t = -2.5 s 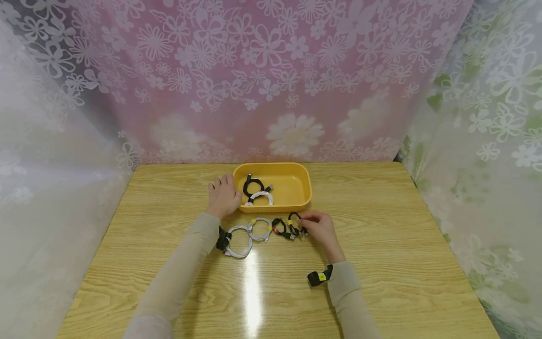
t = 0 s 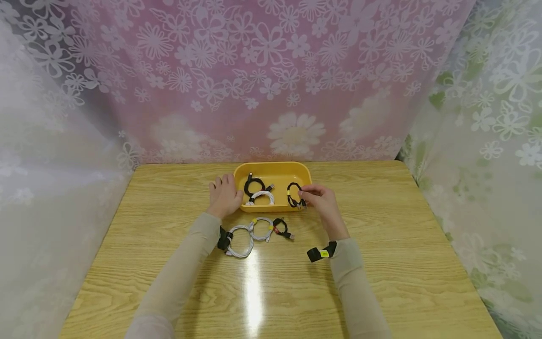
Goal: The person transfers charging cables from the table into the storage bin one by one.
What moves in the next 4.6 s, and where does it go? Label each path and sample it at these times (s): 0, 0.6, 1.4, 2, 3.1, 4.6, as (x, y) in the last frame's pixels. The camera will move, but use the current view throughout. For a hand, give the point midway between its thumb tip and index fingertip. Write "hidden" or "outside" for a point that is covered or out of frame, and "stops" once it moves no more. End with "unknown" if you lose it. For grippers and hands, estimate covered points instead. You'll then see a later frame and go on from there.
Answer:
black coiled cable with yellow tie: (295, 195) (288, 186) (281, 185) (280, 193) stops
right hand: (306, 190) (298, 181) (290, 181) (288, 188) (289, 191) (290, 185)

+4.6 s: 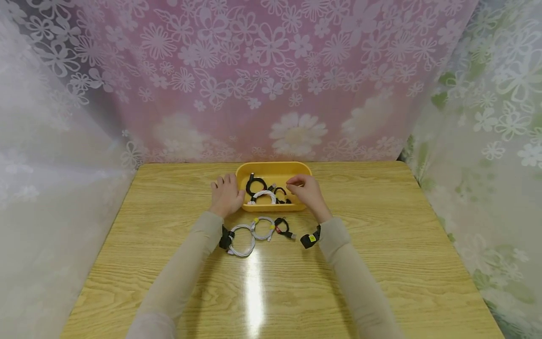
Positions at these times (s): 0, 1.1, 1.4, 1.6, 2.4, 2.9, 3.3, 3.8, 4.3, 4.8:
right hand: (292, 185) (295, 205) (295, 211) (295, 214) (291, 219) stops

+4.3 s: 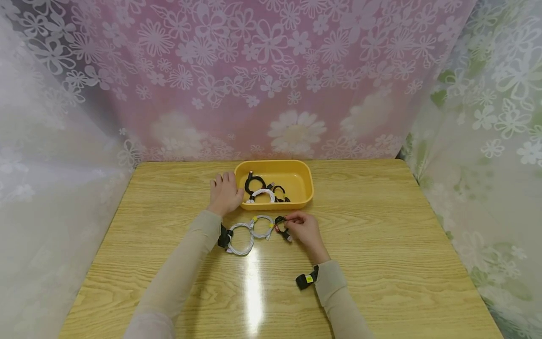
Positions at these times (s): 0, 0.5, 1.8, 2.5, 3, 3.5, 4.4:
black coiled cable with red tie: (282, 226) (283, 225) (287, 221) (289, 209) (289, 198) (290, 186) (283, 175)
right hand: (291, 221) (292, 220) (296, 214) (298, 204) (298, 192) (298, 181) (290, 169)

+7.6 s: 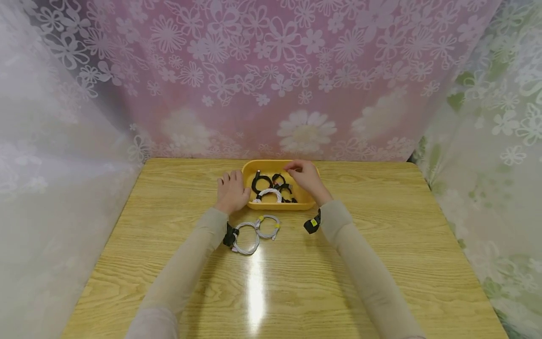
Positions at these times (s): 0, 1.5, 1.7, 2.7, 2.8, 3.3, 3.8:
right hand: (291, 170) (285, 206) (284, 212) (281, 219) stops

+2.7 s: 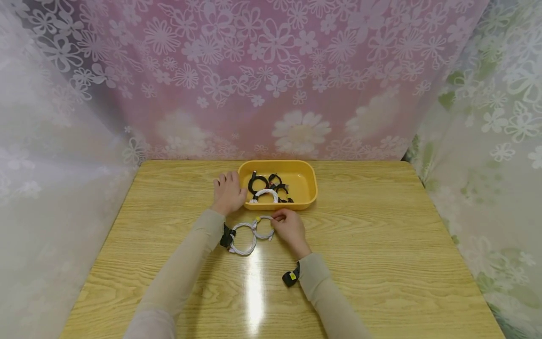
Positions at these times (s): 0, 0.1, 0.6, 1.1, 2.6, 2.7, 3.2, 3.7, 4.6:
white coiled cable with yellow ties: (264, 227) (264, 228) (266, 230) (266, 231) (272, 230) (273, 230) (274, 229) (277, 228) (285, 216)
right hand: (278, 219) (278, 219) (279, 219) (278, 220) (283, 218) (283, 217) (284, 216) (288, 215) (297, 204)

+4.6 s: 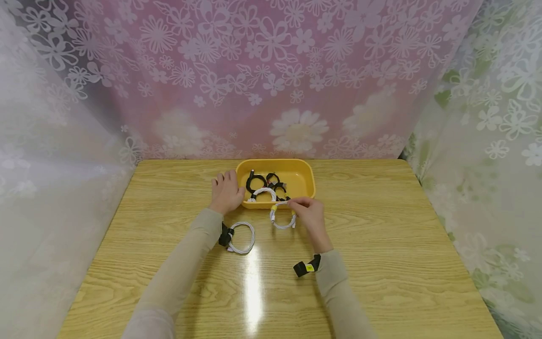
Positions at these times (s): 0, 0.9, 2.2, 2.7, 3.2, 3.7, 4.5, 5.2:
white coiled cable with yellow ties: (283, 215) (292, 188) (292, 174) (293, 174) (294, 177) (293, 177) (292, 180) (291, 181)
right hand: (294, 202) (304, 177) (301, 163) (301, 162) (298, 166) (298, 168) (299, 177) (301, 177)

